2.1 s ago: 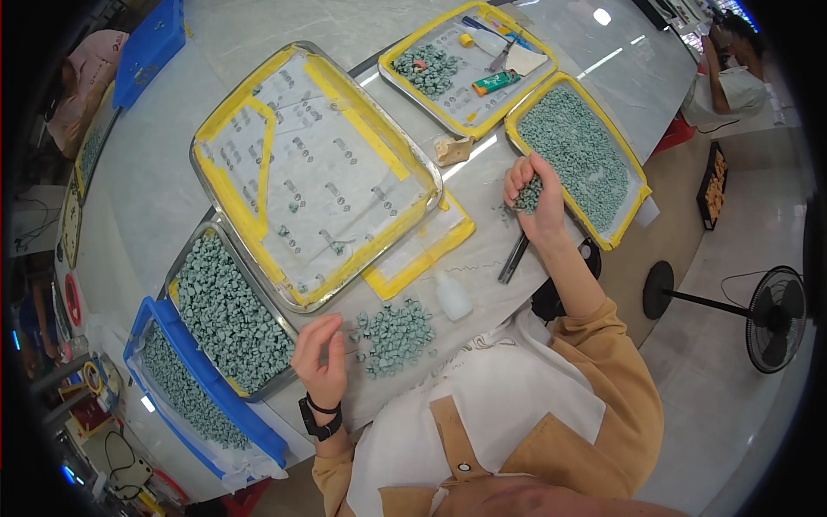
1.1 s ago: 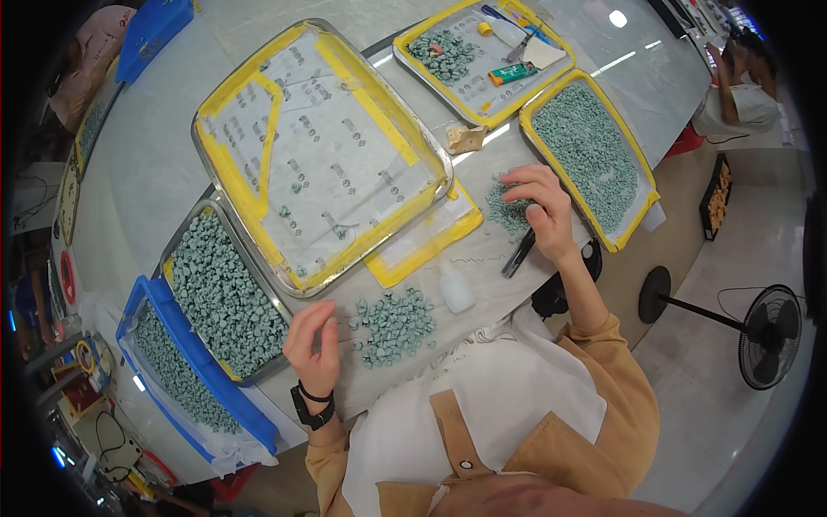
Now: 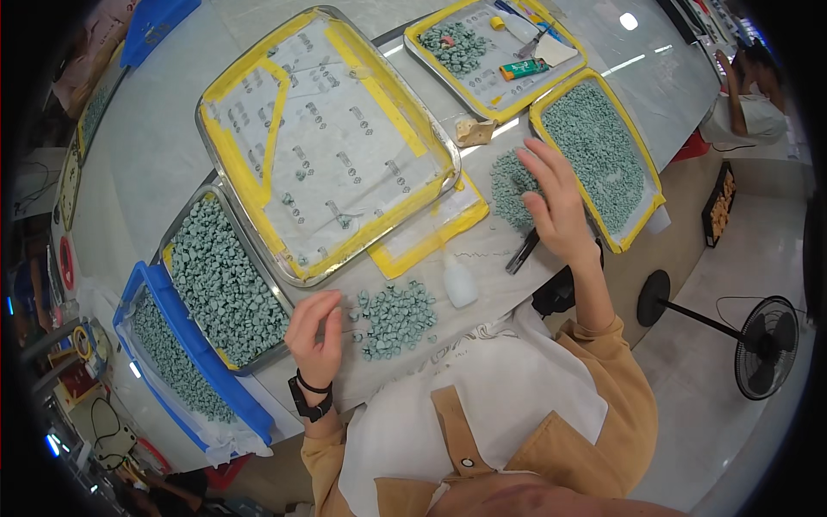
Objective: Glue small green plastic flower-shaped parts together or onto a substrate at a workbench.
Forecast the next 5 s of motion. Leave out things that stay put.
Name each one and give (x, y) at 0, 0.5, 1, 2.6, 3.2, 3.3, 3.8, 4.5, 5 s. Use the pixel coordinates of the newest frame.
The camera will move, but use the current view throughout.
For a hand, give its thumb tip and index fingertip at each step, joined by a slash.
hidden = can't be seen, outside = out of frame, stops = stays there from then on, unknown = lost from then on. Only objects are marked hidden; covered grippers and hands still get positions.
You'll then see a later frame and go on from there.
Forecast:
white glue bottle with yellow nozzle: (459, 282) (459, 282) (459, 282) (482, 318) (456, 328) (454, 330) (446, 331) (442, 332) (457, 297)
green plastic flower piece: hidden hidden hidden (388, 344) (402, 305) (404, 301) (405, 310) (406, 310) (386, 311)
left hand: (332, 310)/(335, 296) (342, 312)/(342, 298) (357, 346)/(346, 315) (382, 344)/(373, 330) (390, 313)/(398, 293) (392, 311)/(397, 287) (402, 323)/(397, 301) (404, 326)/(399, 300) (381, 322)/(377, 298)
right hand: (520, 195)/(522, 154) (471, 233)/(479, 213) (539, 272)/(544, 236) (450, 334)/(459, 305) (481, 359)/(433, 305) (473, 361)/(428, 312) (463, 343)/(426, 314) (453, 341)/(424, 314) (447, 289)/(443, 264)

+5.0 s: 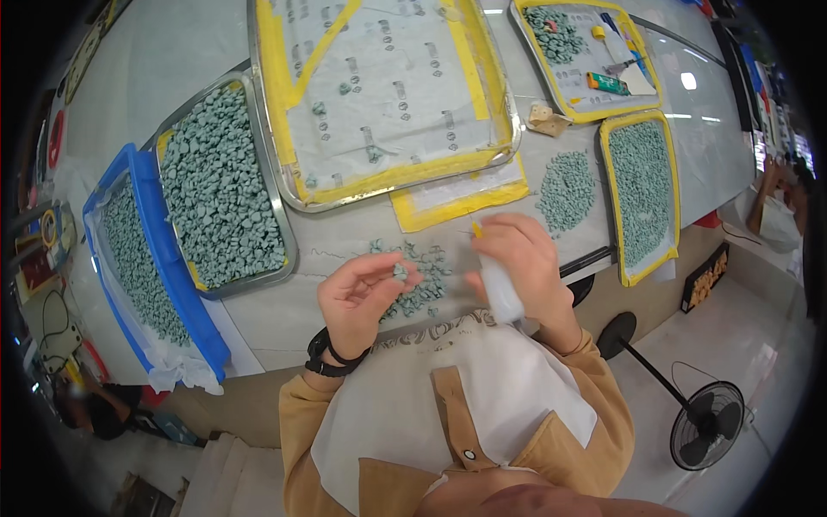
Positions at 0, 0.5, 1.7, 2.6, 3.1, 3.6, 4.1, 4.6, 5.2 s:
white glue bottle with yellow nozzle: (498, 284) (460, 259) (460, 259) (460, 259) (460, 259) (460, 259) (460, 259) (455, 259) (524, 326)
green plastic flower piece: (401, 271) (416, 278) (424, 275) (417, 275) (424, 279) (424, 281) (412, 260) (296, 85) (296, 85)
left hand: (392, 282)/(395, 254) (405, 287)/(412, 256) (418, 287)/(420, 268) (411, 287)/(417, 269) (414, 289)/(424, 269) (415, 289)/(424, 269) (396, 270)/(402, 244) (358, 319)/(362, 305) (423, 301)/(427, 273)
right hand: (472, 268)/(479, 241) (538, 226)/(541, 220) (423, 276)/(434, 269) (436, 279)/(435, 265) (442, 281)/(438, 273) (445, 280)/(437, 275) (449, 270)/(443, 257) (473, 296)/(452, 239) (518, 360)/(495, 286)

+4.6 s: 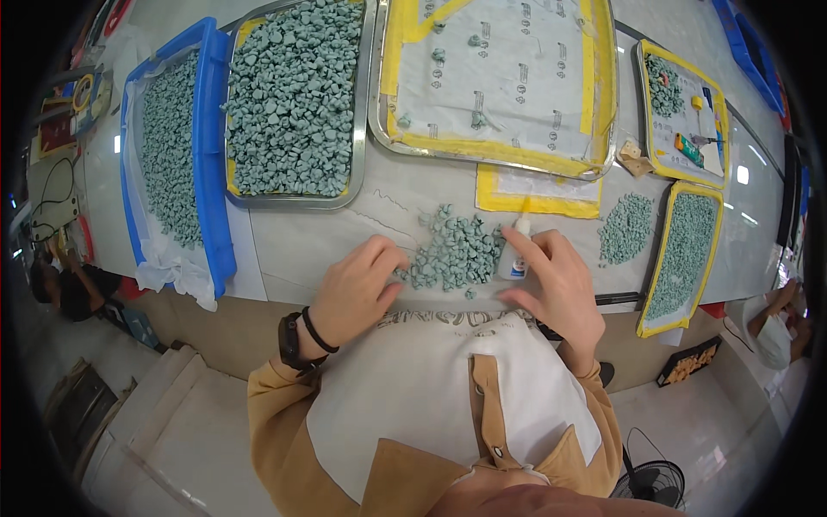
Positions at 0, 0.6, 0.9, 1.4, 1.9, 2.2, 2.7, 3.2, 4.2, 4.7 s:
white glue bottle with yellow nozzle: (517, 251) (587, 333) (591, 314) (580, 316) (583, 315) (587, 321) (574, 317) (576, 319) (547, 283) (540, 259)
green plastic flower piece: hidden (486, 265) (485, 249) (485, 254) (483, 252) (482, 250) (481, 253) (486, 255) (456, 249) (463, 270)
left hand: (393, 278)/(403, 265) (481, 280)/(497, 254) (476, 261)/(498, 235) (476, 261)/(494, 236) (472, 259)/(493, 234) (471, 256)/(491, 233) (472, 256)/(490, 234) (476, 258)/(497, 236) (467, 260)/(485, 236) (464, 269)/(489, 251)
right hand: (513, 292)/(517, 231) (561, 366)/(563, 288) (577, 315)/(545, 262) (544, 304)/(524, 277) (539, 304)/(524, 278) (540, 316)/(532, 280) (529, 312)/(540, 264) (549, 322)/(525, 281) (535, 264)/(536, 242) (583, 277)/(590, 272)

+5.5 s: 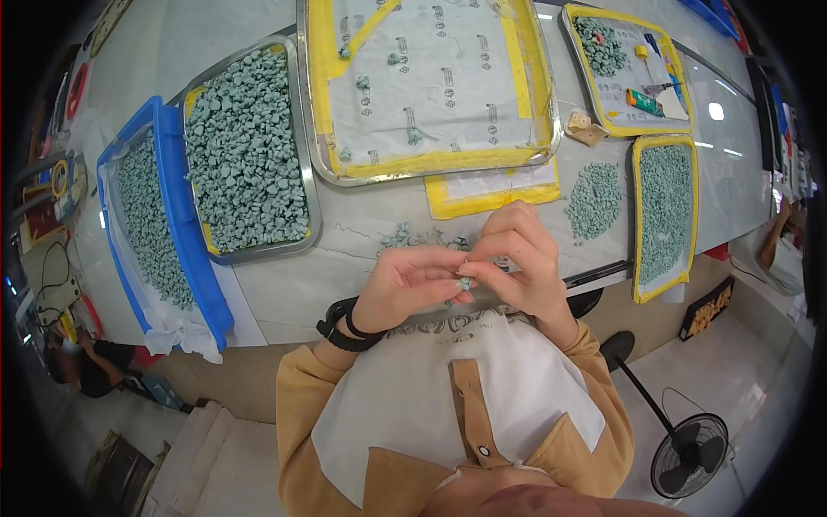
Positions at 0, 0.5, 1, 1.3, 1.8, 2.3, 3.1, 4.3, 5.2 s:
white glue bottle with yellow nozzle: (501, 262) (501, 262) (501, 262) (501, 262) (501, 262) (501, 262) (501, 262) (532, 302) (530, 302)
green plastic flower piece: (464, 283) (453, 261) (451, 262) (447, 260) (453, 260) (391, 108) stops
green plastic flower piece: hidden hidden hidden hidden hidden hidden (373, 251) (445, 249) (449, 254)
left hand: (448, 284)/(469, 256) (437, 269)/(443, 250) (440, 273)/(446, 249) (431, 270)/(439, 253) (438, 275)/(446, 258) (393, 227)/(384, 162) (372, 256)/(373, 242) (436, 269)/(445, 234) (439, 271)/(447, 238)
right hand: (462, 269)/(477, 253) (462, 267)/(475, 261) (452, 260)/(471, 256) (461, 266)/(471, 259) (461, 270)/(469, 263) (594, 246)/(587, 294) (602, 278)/(574, 247) (525, 332)/(479, 268) (497, 301)/(478, 274)

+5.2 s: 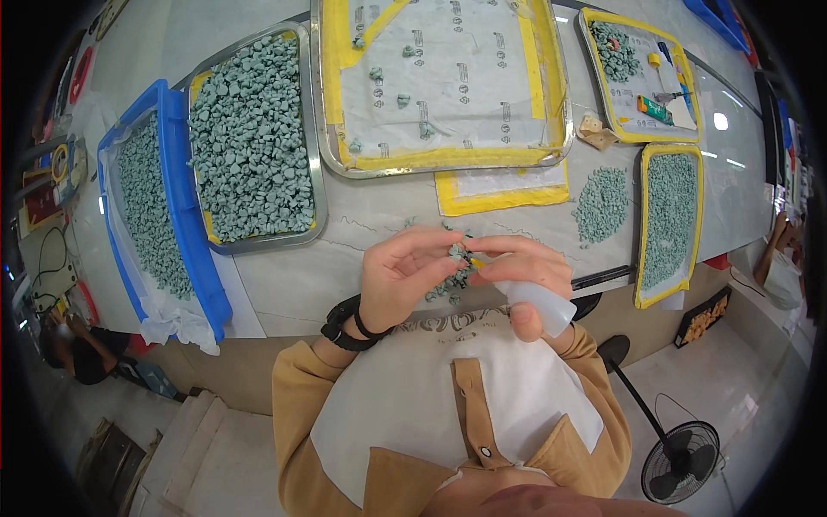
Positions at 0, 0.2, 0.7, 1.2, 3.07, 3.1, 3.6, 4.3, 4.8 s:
white glue bottle with yellow nozzle: (538, 304) (550, 315) (511, 262) stops
green plastic flower piece: (456, 251) (456, 250) (439, 248) (444, 252) (460, 263) stops
left hand: (446, 268)/(455, 235) (450, 266)/(458, 235) (430, 260)/(440, 232) (433, 262)/(444, 235) (445, 270)/(453, 256) (445, 271)/(453, 256) (450, 273)/(459, 256) (452, 278)/(456, 266) (447, 267)/(456, 251)
right hand: (506, 301)/(486, 273) (513, 313)/(499, 277) (592, 254)/(595, 246) (584, 249)/(593, 247) (470, 272)/(477, 262) (469, 273)/(475, 262) (476, 270)/(477, 262) (472, 276)/(477, 267) (472, 268)/(472, 258)

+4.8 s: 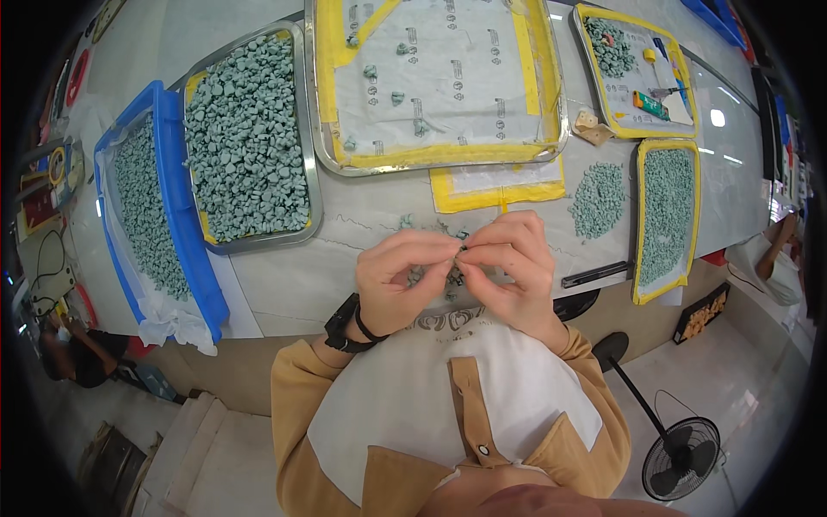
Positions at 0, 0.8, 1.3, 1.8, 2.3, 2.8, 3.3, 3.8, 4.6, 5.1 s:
white glue bottle with yellow nozzle: (504, 262) (504, 262) (508, 260) (555, 318) (547, 311) (537, 301) (534, 301) (528, 298) (511, 266) (518, 248)
green plastic flower piece: (457, 257) (437, 132) (423, 60) stops
left hand: (443, 265)/(451, 248) (404, 218)/(412, 184) (391, 245)/(398, 239) (422, 255)/(420, 234) (438, 256)/(441, 239) (442, 260)/(445, 231) (446, 265)/(445, 235) (446, 263)/(448, 235) (440, 266)/(437, 237) (435, 258)/(445, 235)
right hand: (468, 266)/(468, 255) (496, 258)/(505, 222) (506, 282)/(501, 234) (544, 361)/(519, 265) (541, 362)/(493, 273) (530, 342)/(481, 267) (510, 324)/(471, 268) (498, 319)/(469, 270) (508, 250)/(504, 228) (597, 257)/(603, 252)

